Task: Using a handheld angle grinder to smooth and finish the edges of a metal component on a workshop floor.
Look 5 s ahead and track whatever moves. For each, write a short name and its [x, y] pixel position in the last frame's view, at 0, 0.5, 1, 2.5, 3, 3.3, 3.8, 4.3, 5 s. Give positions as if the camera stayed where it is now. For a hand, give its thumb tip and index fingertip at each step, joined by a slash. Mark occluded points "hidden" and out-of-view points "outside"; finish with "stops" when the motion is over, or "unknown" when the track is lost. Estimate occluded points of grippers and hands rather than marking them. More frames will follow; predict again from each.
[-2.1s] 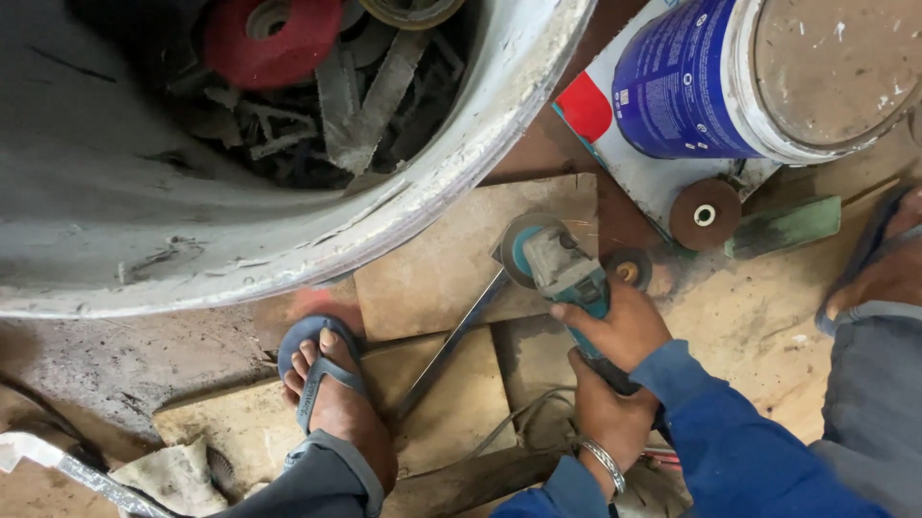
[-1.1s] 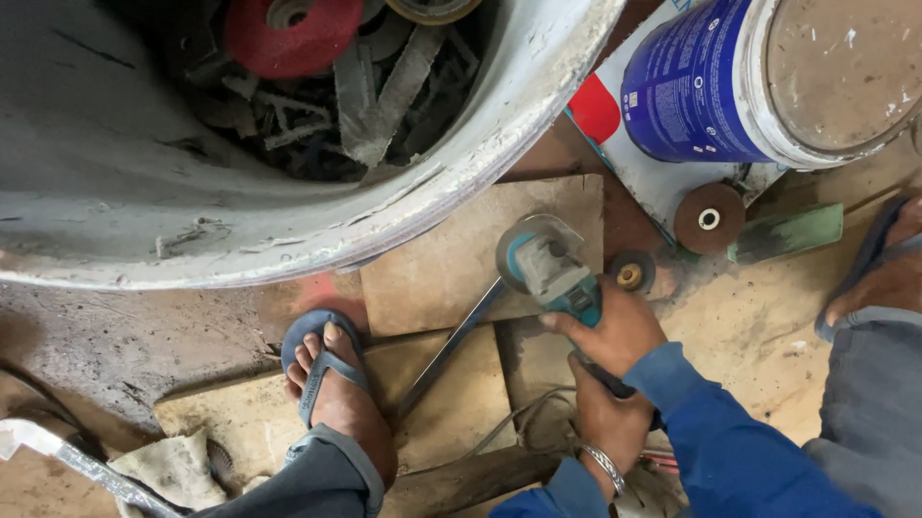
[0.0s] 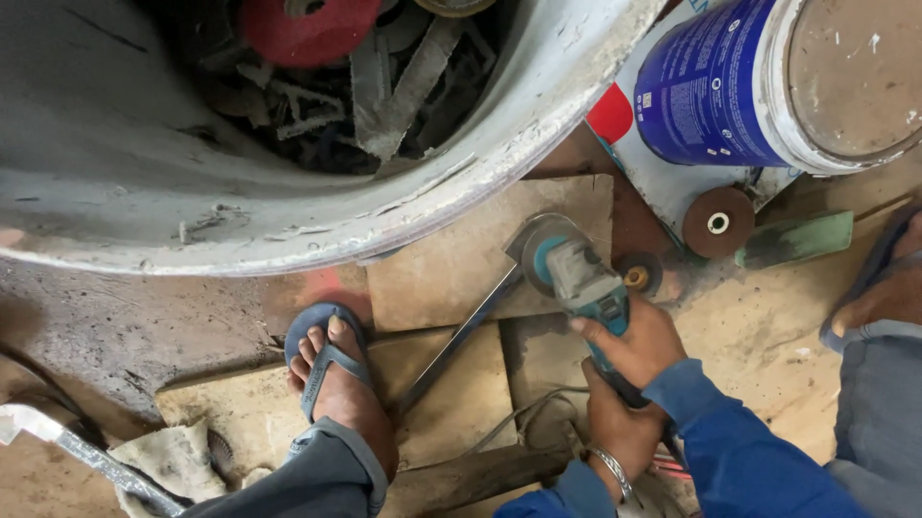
left hand: [675, 381]/[596, 346] [668, 386]/[606, 354] [662, 387]/[599, 347] [666, 380]/[604, 344] [667, 381]/[595, 346] [673, 383]/[592, 348] [677, 379]/[617, 347] [700, 369]/[627, 346] [686, 368]/[606, 351]
right hand: [577, 324]/[596, 312] [583, 317]/[594, 312] [576, 323]/[591, 304] [554, 329]/[579, 328] [561, 326]/[581, 318] [568, 323]/[588, 316] [573, 314]/[593, 317] [578, 318]/[591, 311] [566, 315]/[586, 303]

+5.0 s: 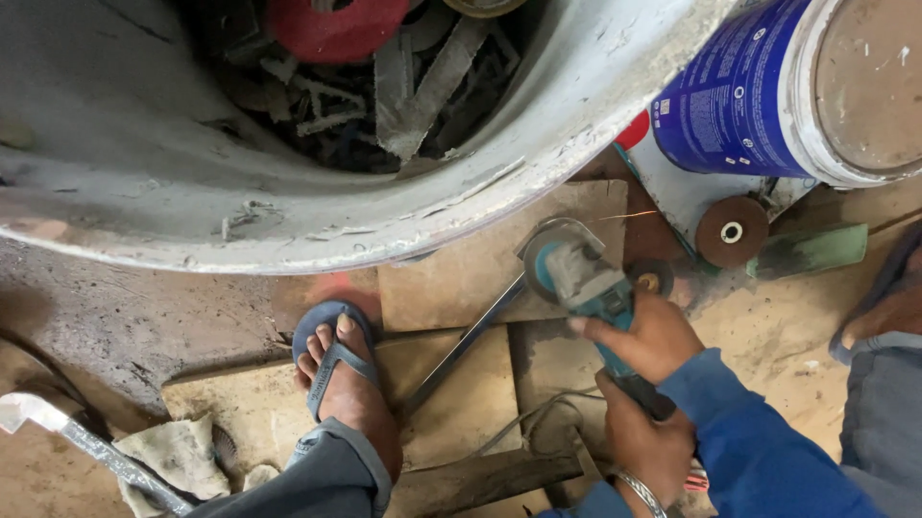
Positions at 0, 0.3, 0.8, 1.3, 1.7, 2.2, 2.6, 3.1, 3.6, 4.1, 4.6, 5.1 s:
teal angle grinder: [602, 301] [609, 296] [631, 306] [595, 299] [625, 297] [604, 292] [630, 303] [619, 316] [587, 322] [600, 312] [588, 320] [575, 321]
left hand: [697, 378]/[614, 358] [691, 377]/[625, 356] [702, 390]/[616, 358] [686, 375]/[616, 351] [698, 383]/[627, 356] [682, 378]/[618, 354] [690, 397]/[628, 365] [697, 406]/[615, 363] [674, 400]/[585, 366] [679, 388]/[593, 355] [675, 389]/[616, 360] [657, 394]/[593, 358]
right hand: [576, 322]/[595, 310] [578, 314]/[597, 313] [602, 311]/[614, 304] [570, 315]/[586, 304] [597, 302]/[606, 297] [576, 306]/[591, 302] [602, 308]/[613, 310] [593, 328]/[603, 326] [565, 338]/[574, 310] [571, 329]/[585, 304] [562, 339]/[583, 317] [553, 341]/[582, 314]

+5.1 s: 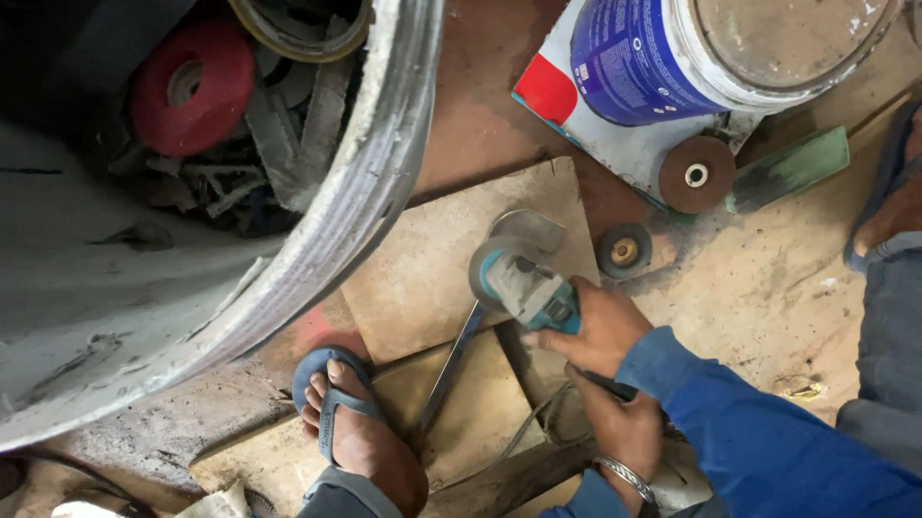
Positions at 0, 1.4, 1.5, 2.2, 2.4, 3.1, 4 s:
teal angle grinder: [553, 309] [574, 294] [568, 303] [578, 297] [568, 300] [553, 305] [562, 292]
right hand: [533, 337]/[561, 300] [544, 320]/[558, 296] [542, 328]/[555, 297] [550, 320]/[563, 301] [543, 327]/[551, 299] [532, 331]/[550, 298] [535, 320]/[549, 293]

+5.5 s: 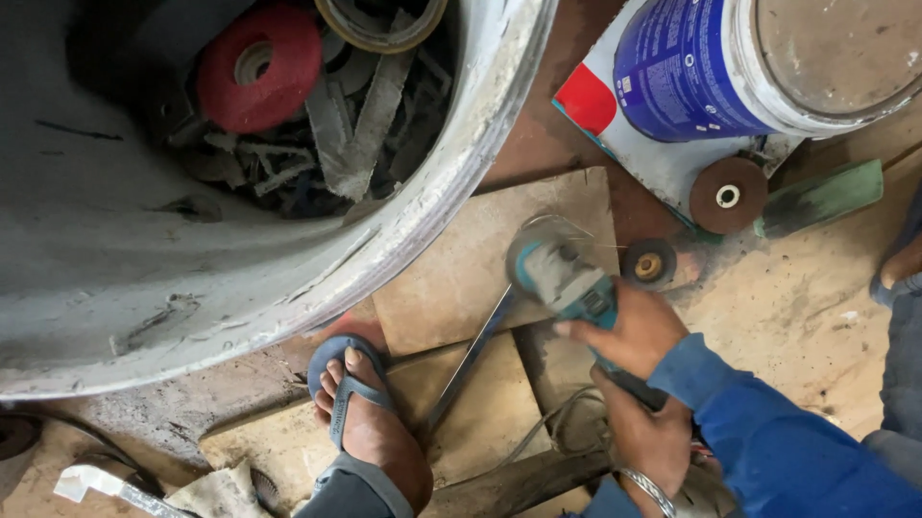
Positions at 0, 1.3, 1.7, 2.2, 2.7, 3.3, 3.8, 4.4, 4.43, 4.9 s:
teal angle grinder: [589, 299] [597, 292] [599, 321] [575, 324] [589, 314] [577, 318] [575, 317] [573, 313] [577, 310] [586, 304]
left hand: [684, 364]/[603, 343] [688, 364]/[595, 349] [696, 390]/[625, 364] [653, 396]/[590, 369] [651, 389]/[578, 361] [644, 388]/[568, 364] [645, 384]/[566, 362] [641, 391]/[569, 363] [644, 388]/[574, 360] [645, 385]/[577, 353]
right hand: [560, 328]/[579, 298] [572, 308]/[584, 295] [573, 347]/[595, 329] [549, 344]/[564, 318] [559, 333]/[574, 307] [555, 338]/[564, 305] [550, 339]/[564, 306] [553, 334]/[565, 311] [555, 330]/[566, 308] [556, 325]/[570, 297]

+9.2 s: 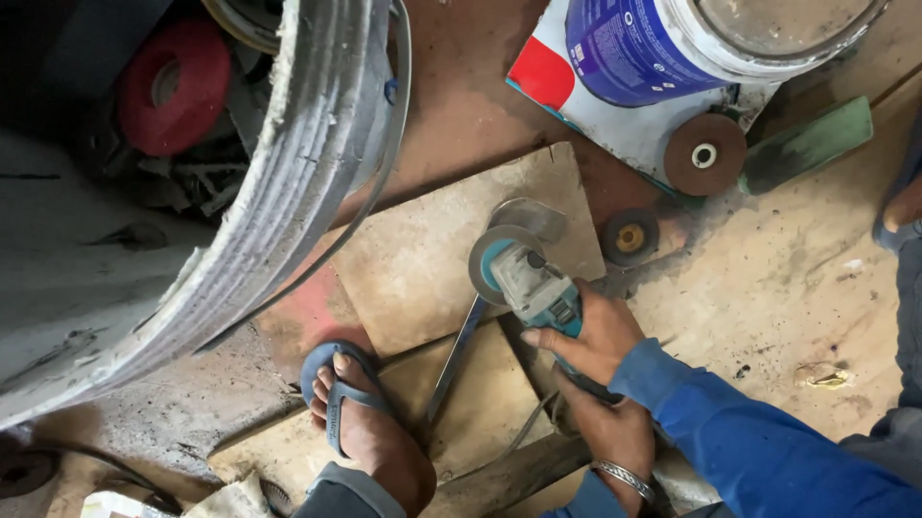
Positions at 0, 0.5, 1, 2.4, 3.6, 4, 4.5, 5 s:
teal angle grinder: [553, 308] [562, 290] [558, 292] [573, 295] [579, 300] [583, 300] [566, 318] [569, 309]
left hand: [633, 358]/[570, 342] [635, 359]/[571, 335] [634, 362]/[569, 338] [655, 355]/[592, 333] [658, 357]/[602, 337] [661, 360]/[609, 336] [651, 368]/[590, 349] [647, 364]/[572, 352]
right hand: [529, 335]/[547, 297] [532, 315]/[549, 287] [529, 319]/[547, 288] [548, 319]/[571, 294] [553, 322]/[572, 295] [556, 323]/[582, 291] [544, 343]/[562, 314] [548, 331]/[564, 304]

